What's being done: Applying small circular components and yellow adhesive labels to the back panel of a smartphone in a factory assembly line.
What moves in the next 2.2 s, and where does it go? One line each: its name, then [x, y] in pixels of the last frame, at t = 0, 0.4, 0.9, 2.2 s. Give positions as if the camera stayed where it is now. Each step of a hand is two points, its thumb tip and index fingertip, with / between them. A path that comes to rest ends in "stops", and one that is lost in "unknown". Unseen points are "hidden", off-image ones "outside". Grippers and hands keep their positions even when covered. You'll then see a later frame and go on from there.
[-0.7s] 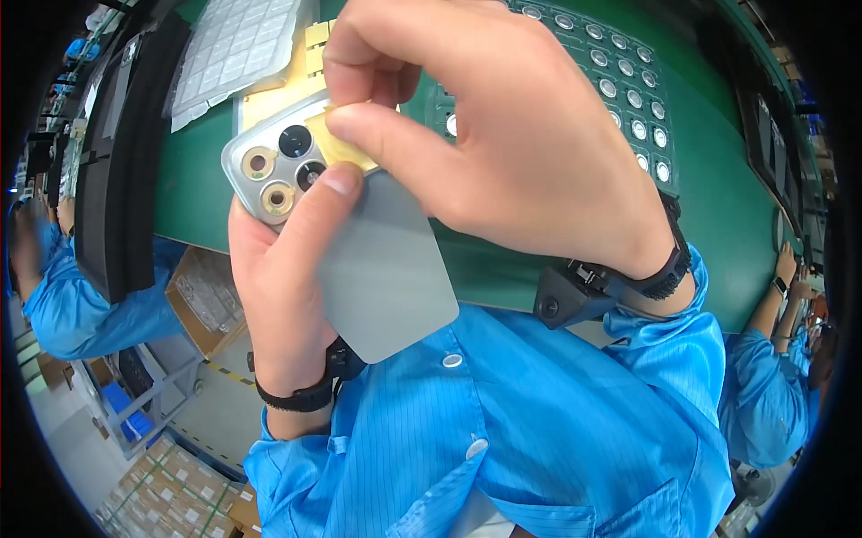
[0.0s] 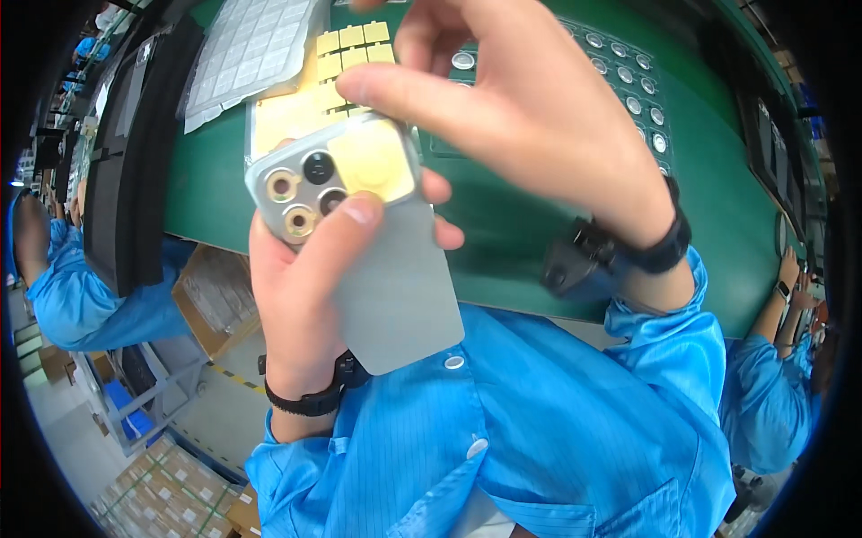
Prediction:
gray smartphone back panel: [366, 250] [354, 275] [333, 308] [431, 221]
left hand: [369, 187]/[377, 135] [264, 189]/[368, 162] [197, 243]/[291, 172] [375, 115]/[438, 106]
right hand: [364, 89]/[386, 71] [323, 125]/[373, 187] [320, 261]/[403, 224] [627, 167]/[626, 131]

